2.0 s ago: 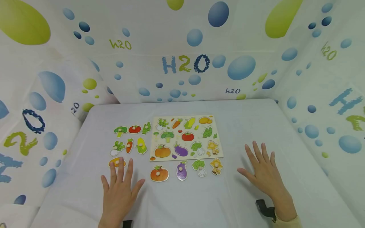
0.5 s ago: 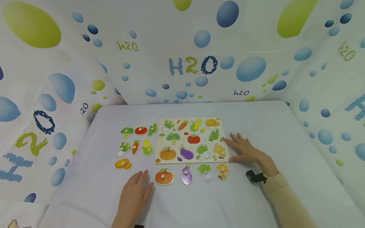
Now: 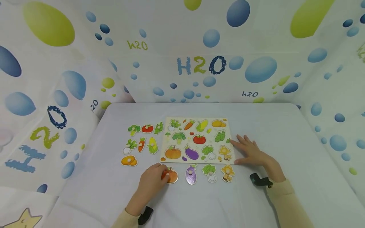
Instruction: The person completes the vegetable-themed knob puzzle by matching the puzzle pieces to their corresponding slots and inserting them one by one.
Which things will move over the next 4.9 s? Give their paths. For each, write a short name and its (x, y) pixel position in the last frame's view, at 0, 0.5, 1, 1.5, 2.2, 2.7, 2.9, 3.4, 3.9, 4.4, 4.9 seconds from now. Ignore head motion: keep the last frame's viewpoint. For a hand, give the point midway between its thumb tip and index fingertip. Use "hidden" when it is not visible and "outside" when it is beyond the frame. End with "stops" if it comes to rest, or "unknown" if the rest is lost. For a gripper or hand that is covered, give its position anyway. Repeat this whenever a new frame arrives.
orange pumpkin puzzle piece: (170, 176) (171, 176) (170, 176) (171, 153) (175, 152) (174, 152) (175, 152) (171, 152) stops
left hand: (164, 174) (165, 176) (165, 176) (164, 154) (169, 153) (168, 153) (168, 153) (181, 165) (187, 172) stops

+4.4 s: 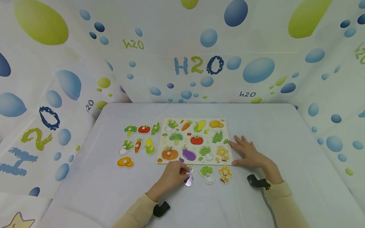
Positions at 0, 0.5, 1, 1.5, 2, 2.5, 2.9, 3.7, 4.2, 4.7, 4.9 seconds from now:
purple eggplant puzzle piece: (189, 176) (190, 175) (189, 155) stops
green and white cabbage puzzle piece: (207, 174) (207, 174) (207, 174) (207, 174) (207, 174) (207, 174) (207, 174) (209, 175) (209, 175) (207, 163) (206, 155)
left hand: (185, 175) (185, 172) (183, 153) (183, 154) (183, 154) (184, 155) (195, 161) (204, 175) (205, 175) (202, 163) (201, 156)

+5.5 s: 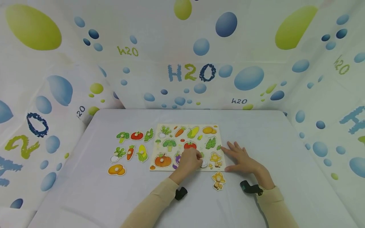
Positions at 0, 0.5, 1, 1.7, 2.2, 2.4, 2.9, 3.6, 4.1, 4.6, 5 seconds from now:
yellow mushroom puzzle piece: (218, 181) (218, 181) (218, 181) (218, 181) (218, 181) (220, 181) (220, 181) (217, 160) stops
left hand: (197, 159) (197, 160) (197, 159) (208, 165) (215, 178) (215, 179) (215, 178) (211, 156) stops

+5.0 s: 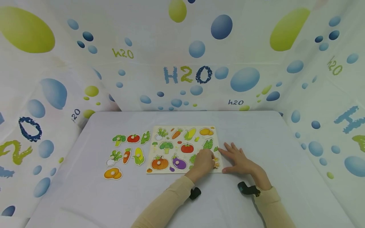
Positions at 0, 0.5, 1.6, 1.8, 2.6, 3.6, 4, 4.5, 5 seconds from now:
yellow-orange potato puzzle piece: (113, 174) (113, 174) (113, 174) (113, 174) (114, 172) (117, 170) (144, 152) (182, 131) (201, 124)
left hand: (210, 160) (208, 158) (158, 153) (138, 155) (109, 172) (112, 170) (139, 151) (179, 130) (196, 124)

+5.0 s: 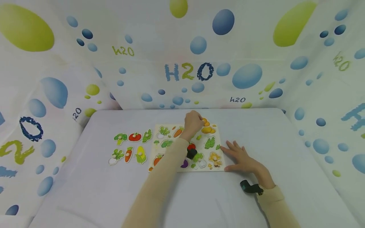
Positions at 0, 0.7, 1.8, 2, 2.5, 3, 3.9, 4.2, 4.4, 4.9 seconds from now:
yellow-orange potato puzzle piece: (203, 122) (210, 128) stops
left hand: (198, 122) (203, 128) (202, 127) (202, 128) (197, 122) (172, 118) (115, 139) (110, 149) (109, 153) (110, 156)

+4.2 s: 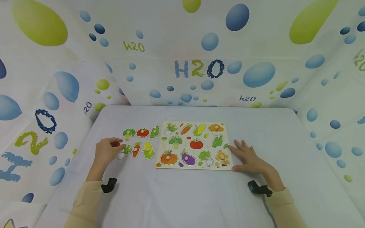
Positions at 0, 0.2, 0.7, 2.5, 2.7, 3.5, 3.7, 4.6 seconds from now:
white radish puzzle piece with green leaves: (125, 151) (125, 151) (124, 151) (163, 125) (168, 126) (170, 130) stops
left hand: (119, 144) (118, 147) (119, 151) (158, 125) (163, 125) (166, 128) stops

